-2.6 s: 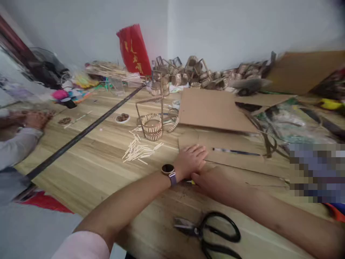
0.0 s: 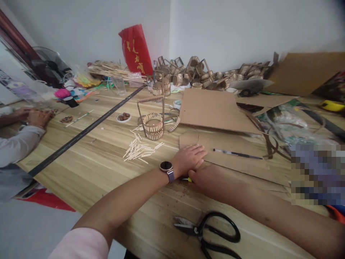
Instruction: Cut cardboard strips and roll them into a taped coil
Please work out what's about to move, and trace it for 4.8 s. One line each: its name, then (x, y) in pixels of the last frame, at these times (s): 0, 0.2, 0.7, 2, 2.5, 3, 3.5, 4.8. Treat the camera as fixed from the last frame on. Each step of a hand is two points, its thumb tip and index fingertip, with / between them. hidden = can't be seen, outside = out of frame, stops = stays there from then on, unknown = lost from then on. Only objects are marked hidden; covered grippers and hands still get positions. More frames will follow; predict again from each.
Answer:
yellow and black utility knife: (190, 180) (189, 180) (192, 181) (223, 190) (266, 208) (250, 172) (255, 167) (255, 167)
narrow cardboard sheet: (237, 178) (236, 177) (233, 176) (210, 176) (216, 181) (216, 181) (217, 174) (217, 167)
left hand: (202, 160)/(206, 153) (204, 162)/(206, 152) (205, 164)/(207, 153) (199, 162)/(200, 150) (198, 161)/(200, 151) (197, 161)/(201, 151) (203, 179)/(201, 167) (201, 160)/(192, 160)
right hand: (193, 178)/(196, 177) (197, 177)/(196, 179) (200, 177)/(200, 180) (227, 189)/(226, 190) (265, 205)/(260, 203) (246, 181)/(250, 173) (233, 193)/(230, 180) (240, 171)/(231, 168)

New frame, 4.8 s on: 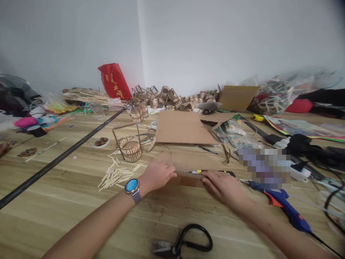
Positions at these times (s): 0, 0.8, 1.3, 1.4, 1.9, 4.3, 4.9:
yellow and black utility knife: (215, 173) (213, 176) (227, 171) (235, 181) (238, 194) (247, 188) (251, 185)
black scissors: (181, 247) (181, 247) (189, 250) (189, 249) (189, 247) (177, 173) (177, 173)
narrow cardboard sheet: (189, 178) (195, 192) (192, 193) stops
left hand: (175, 174)/(169, 175) (172, 207)/(181, 196) outside outside outside/(200, 249) outside/(178, 255) (131, 207)/(129, 215)
right hand: (204, 178)/(200, 177) (216, 179)/(211, 170) (231, 176)/(221, 174) (233, 179)/(225, 181) (237, 190)/(232, 195) (246, 184)/(240, 188) (252, 183)/(245, 184)

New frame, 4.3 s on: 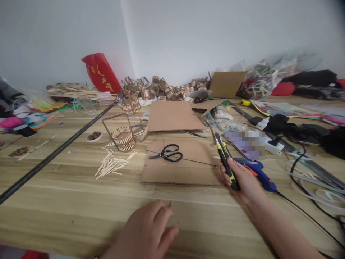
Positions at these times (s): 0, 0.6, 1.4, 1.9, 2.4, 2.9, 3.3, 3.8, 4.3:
yellow and black utility knife: (226, 161) (230, 158) (238, 160) (232, 162) (228, 162) (262, 190) (259, 203) (257, 201) (260, 206)
narrow cardboard sheet: (182, 171) (182, 171) (194, 179) (197, 179) (197, 180) (198, 181) (199, 181) (199, 181) (201, 178)
left hand: (166, 233)/(170, 220) (128, 189)/(127, 196) (186, 190)/(195, 173) (187, 193)/(196, 177) (188, 194)/(196, 178) (188, 199)/(196, 178) (187, 199)/(196, 179) (187, 197)/(197, 184) (189, 191)/(199, 180)
right hand: (226, 158)/(223, 163) (230, 156)/(226, 159) (237, 154)/(233, 159) (231, 156)/(230, 163) (228, 157)/(228, 167) (251, 193)/(252, 177) (269, 213)/(252, 192) (269, 210)/(247, 191) (267, 216)/(250, 194)

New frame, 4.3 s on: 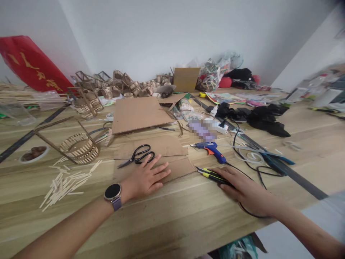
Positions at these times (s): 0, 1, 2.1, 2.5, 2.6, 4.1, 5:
yellow and black utility knife: (217, 178) (213, 181) (205, 173) (205, 174) (204, 173) (198, 175) (191, 174)
narrow cardboard sheet: (171, 169) (173, 167) (165, 167) (166, 168) (166, 167) (165, 169) (164, 169)
left hand: (163, 185)/(171, 171) (165, 182)/(175, 172) (165, 175)/(175, 169) (163, 173)/(173, 170) (163, 174)/(174, 170) (163, 171)/(173, 169) (162, 169)/(172, 166)
right hand: (221, 184)/(210, 170) (213, 184)/(206, 171) (205, 176)/(200, 165) (204, 175)/(201, 165) (204, 174)/(200, 165) (199, 179)/(197, 169) (194, 180)/(190, 169)

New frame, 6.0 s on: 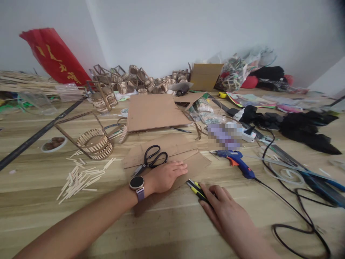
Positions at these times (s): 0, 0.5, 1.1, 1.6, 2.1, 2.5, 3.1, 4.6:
yellow and black utility knife: (200, 194) (197, 197) (195, 200) (187, 207) (171, 218) (158, 232) (147, 237) (240, 209)
narrow cardboard sheet: (177, 180) (177, 180) (174, 179) (174, 179) (173, 180) (174, 178) (173, 177) (170, 163)
left hand: (177, 175)/(188, 173) (168, 178)/(182, 176) (161, 180)/(175, 178) (161, 180)/(173, 177) (162, 179)/(173, 177) (162, 179)/(174, 177) (161, 179)/(174, 177) (147, 173)/(155, 165)
right hand: (204, 203)/(199, 187) (201, 203)/(195, 186) (199, 206)/(194, 190) (194, 210)/(191, 193) (184, 221)/(180, 201) (176, 234)/(171, 211) (166, 237)/(162, 215) (185, 176)/(182, 179)

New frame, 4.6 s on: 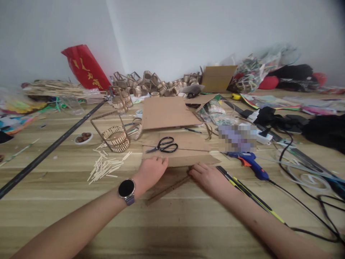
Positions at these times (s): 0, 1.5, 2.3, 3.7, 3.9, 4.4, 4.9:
black scissors: (163, 146) (163, 146) (162, 147) (178, 186) (182, 187) (220, 155) (203, 151)
thin cardboard strip: (170, 189) (165, 140) (124, 135) (74, 193) (87, 189) (180, 136) (159, 145)
left hand: (159, 166)/(166, 161) (180, 167)/(178, 160) (171, 165)/(168, 163) (166, 162)/(165, 159) (167, 163)/(166, 161) (187, 176)/(186, 169) (175, 166)/(175, 164)
right hand: (194, 172)/(191, 175) (183, 180)/(179, 180) (173, 145)/(162, 144) (176, 173)/(169, 185) (172, 175)/(171, 187) (223, 158)/(222, 151) (184, 163)/(179, 163)

